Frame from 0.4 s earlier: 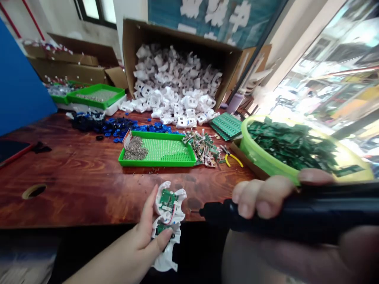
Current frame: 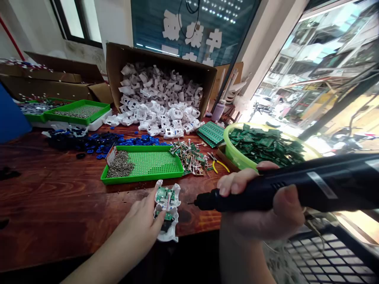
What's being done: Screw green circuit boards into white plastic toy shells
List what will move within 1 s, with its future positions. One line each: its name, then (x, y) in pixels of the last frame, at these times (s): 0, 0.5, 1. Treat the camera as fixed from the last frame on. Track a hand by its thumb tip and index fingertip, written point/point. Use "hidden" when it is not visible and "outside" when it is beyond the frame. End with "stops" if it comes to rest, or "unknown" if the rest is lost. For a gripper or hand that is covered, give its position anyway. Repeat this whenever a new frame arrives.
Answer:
black electric screwdriver: (290, 188) (253, 189) (244, 194)
left hand: (163, 206)/(158, 185) (170, 213)/(174, 200) (169, 215)/(176, 213)
right hand: (287, 185)/(263, 168) (271, 188)/(246, 169) (272, 199)/(241, 174)

